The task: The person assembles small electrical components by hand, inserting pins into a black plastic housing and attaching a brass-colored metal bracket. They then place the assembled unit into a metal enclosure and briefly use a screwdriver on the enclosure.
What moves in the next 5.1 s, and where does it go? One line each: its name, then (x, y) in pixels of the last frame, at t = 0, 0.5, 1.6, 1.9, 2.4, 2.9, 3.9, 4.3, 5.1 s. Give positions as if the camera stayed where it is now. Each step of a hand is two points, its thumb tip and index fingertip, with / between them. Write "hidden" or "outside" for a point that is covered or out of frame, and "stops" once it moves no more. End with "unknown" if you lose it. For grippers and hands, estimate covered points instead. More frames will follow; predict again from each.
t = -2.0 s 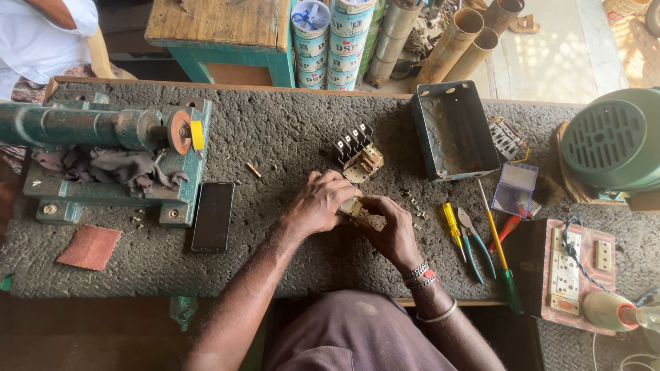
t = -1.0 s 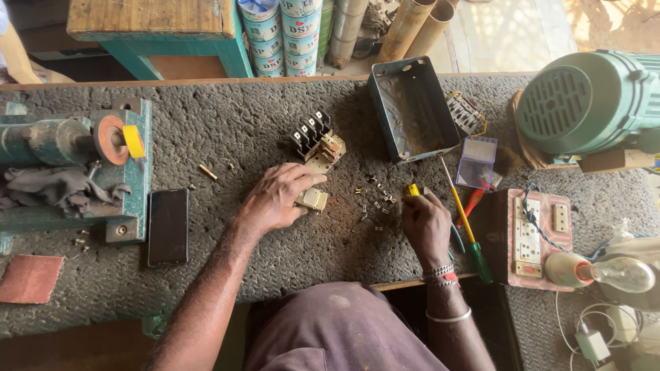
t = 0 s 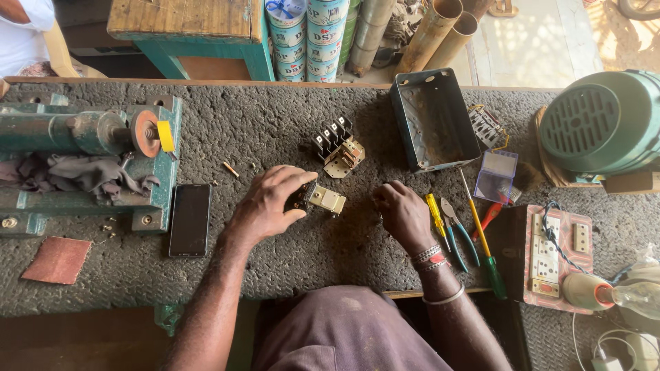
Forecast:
brass bracket assembly with black housing: (321, 198) (331, 200) (329, 207) (333, 207) (338, 208) stops
small metal pin: hidden (384, 218) (369, 222) (365, 217) (358, 217) (352, 220) (353, 220) (356, 220) hidden
left hand: (306, 217)/(314, 175) (325, 203)/(344, 190) (338, 219)/(330, 202) (342, 220)/(334, 203) (346, 222)/(340, 201) (345, 226)/(338, 194) (342, 223)/(336, 189) (343, 225)/(338, 194) (358, 214)/(344, 212)
right hand: (377, 199)/(376, 196) (398, 209)/(391, 202) (385, 225)/(380, 216) (384, 223)/(379, 217) (369, 224)/(365, 216) (358, 226)/(360, 220) (360, 226)/(362, 222) (362, 225)/(368, 220) (369, 219)/(392, 213)

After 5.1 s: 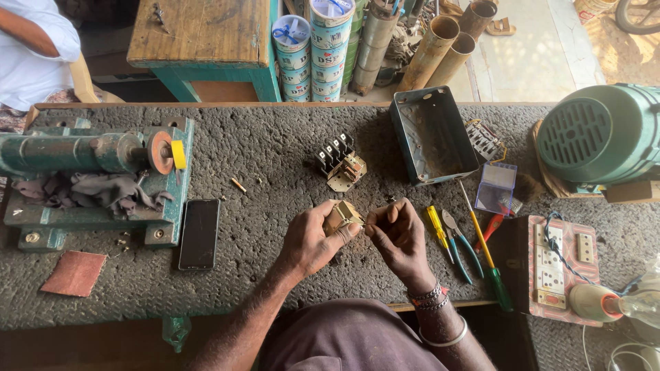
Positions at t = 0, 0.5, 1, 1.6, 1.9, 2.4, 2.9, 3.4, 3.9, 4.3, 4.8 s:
brass bracket assembly with black housing: (343, 218) (347, 219) (333, 227) (331, 245) (335, 247) (340, 254) (342, 262) (341, 270) stops
small metal clip: hidden hidden hidden hidden (379, 220) (356, 247) (364, 252) (363, 257) (366, 266) stops
left hand: (359, 222)/(346, 222) (362, 223)/(350, 216) (351, 244)/(339, 212) (337, 251)/(331, 233) (337, 254)/(337, 235) (337, 249)/(346, 242) (345, 263)/(359, 244) (348, 281)/(347, 257) (347, 287)/(341, 258) (351, 283)/(347, 257) (350, 285)/(348, 258)
right hand: (370, 227)/(393, 221) (371, 227)/(392, 221) (422, 208)/(419, 199) (378, 216)/(374, 209) (380, 218)/(379, 211) (366, 251)/(368, 245) (373, 253)/(377, 247) (373, 254)/(393, 254) (371, 265)/(400, 262) (372, 265)/(403, 268) (377, 270)/(406, 272)

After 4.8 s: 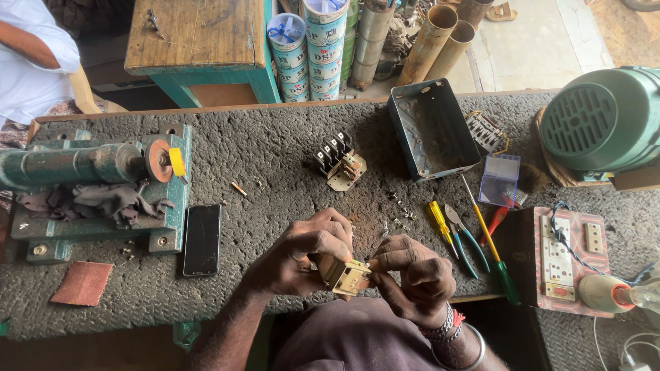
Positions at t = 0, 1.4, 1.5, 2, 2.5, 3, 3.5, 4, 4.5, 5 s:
brass bracket assembly with black housing: (341, 274) (359, 233) (360, 235) (364, 246) (365, 248) (344, 238) (247, 164) (241, 149) (236, 154) (236, 154)
left hand: (351, 287)/(348, 260) (328, 226)/(357, 219) (330, 228)/(357, 221) (333, 235)/(354, 221) (337, 237)/(355, 222) (317, 238)/(336, 212) (255, 173)/(224, 150) (247, 166)/(225, 138) (305, 176)/(294, 153) (338, 186)/(310, 160)
right hand: (378, 271)/(407, 273) (387, 246)/(377, 203) (367, 240)/(376, 197) (359, 239)/(376, 200) (361, 241)/(381, 196) (365, 240)/(386, 188) (381, 255)/(390, 232) (383, 259)/(388, 245) (396, 248)/(397, 238) (453, 228)/(453, 217)

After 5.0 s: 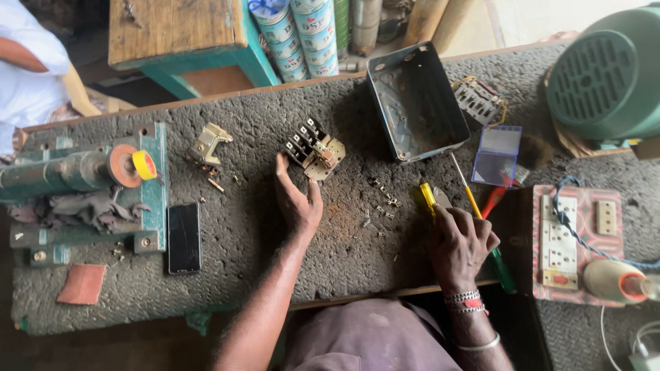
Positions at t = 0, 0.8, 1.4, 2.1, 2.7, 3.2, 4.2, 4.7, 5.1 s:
black terminal block on metal base plate: (315, 150) (315, 150) (315, 150) (315, 150) (315, 150) (312, 163) (186, 237) (222, 237) (205, 246)
dark rectangular metal enclosure: (417, 102) (417, 102) (417, 102) (417, 102) (417, 102) (417, 116) (302, 195) (289, 203) (291, 192)
left hand: (312, 178)/(277, 153) (312, 177)/(275, 154) (282, 183)/(270, 156) (284, 183)/(272, 160) (288, 186)/(275, 168) (302, 166)/(291, 150) (176, 244)/(163, 223) (205, 252)/(197, 215) (276, 229)/(242, 195)
right hand: (436, 221)/(436, 208) (433, 223)/(437, 207) (428, 222)/(434, 210) (430, 220)/(437, 208) (438, 189)/(447, 151) (422, 179)/(421, 167) (312, 254)/(304, 243) (312, 260)/(301, 249) (331, 254)/(319, 251)

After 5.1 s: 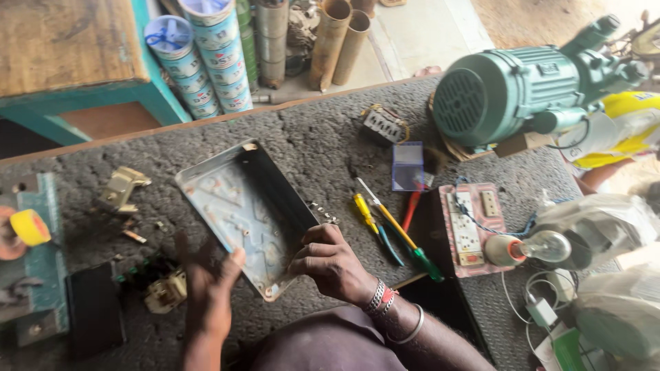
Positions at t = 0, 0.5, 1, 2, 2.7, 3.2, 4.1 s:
dark rectangular metal enclosure: (251, 220) (267, 183) (272, 186) (292, 187) (295, 162) (267, 56) (309, 10)
red-handled brush: (418, 193) (428, 191) (449, 207) (323, 195) (313, 216) (324, 109) (318, 44)
left hand: (242, 258)/(197, 231) (248, 205)/(235, 166) (248, 197)/(232, 166) (259, 200)/(264, 191) (264, 209)/(250, 177) (251, 73)/(240, 56) outside
right hand: (300, 271)/(290, 270) (413, 223)/(409, 210) (433, 210)/(436, 197) (311, 218)/(301, 206) (313, 213)/(304, 207) (316, 109)/(314, 96) (314, 25)/(313, 26)

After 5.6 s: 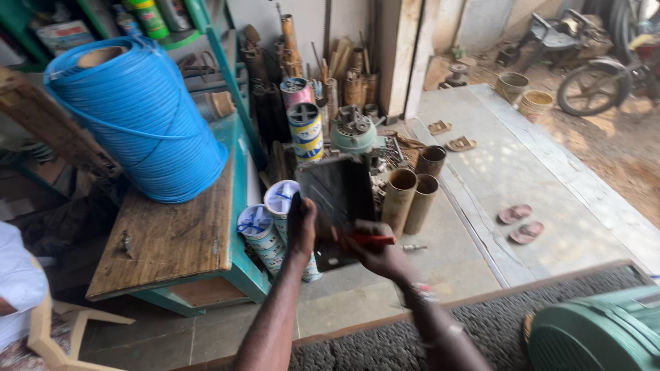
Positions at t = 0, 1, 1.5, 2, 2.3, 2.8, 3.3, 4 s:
dark rectangular metal enclosure: (337, 211) (354, 192) (355, 189) (345, 193) (360, 221) outside outside outside
red-handled brush: (356, 238) (374, 238) (365, 234) (370, 269) (357, 288) outside outside outside
left hand: (316, 199)/(315, 199) (344, 204)/(319, 179) (339, 219)/(315, 178) (328, 213)/(303, 179) (331, 238)/(307, 197) outside outside outside
right hand: (342, 238)/(336, 227) (363, 239)/(365, 236) (367, 225)/(368, 214) (362, 252)/(357, 253) (347, 284)/(344, 279) outside outside outside

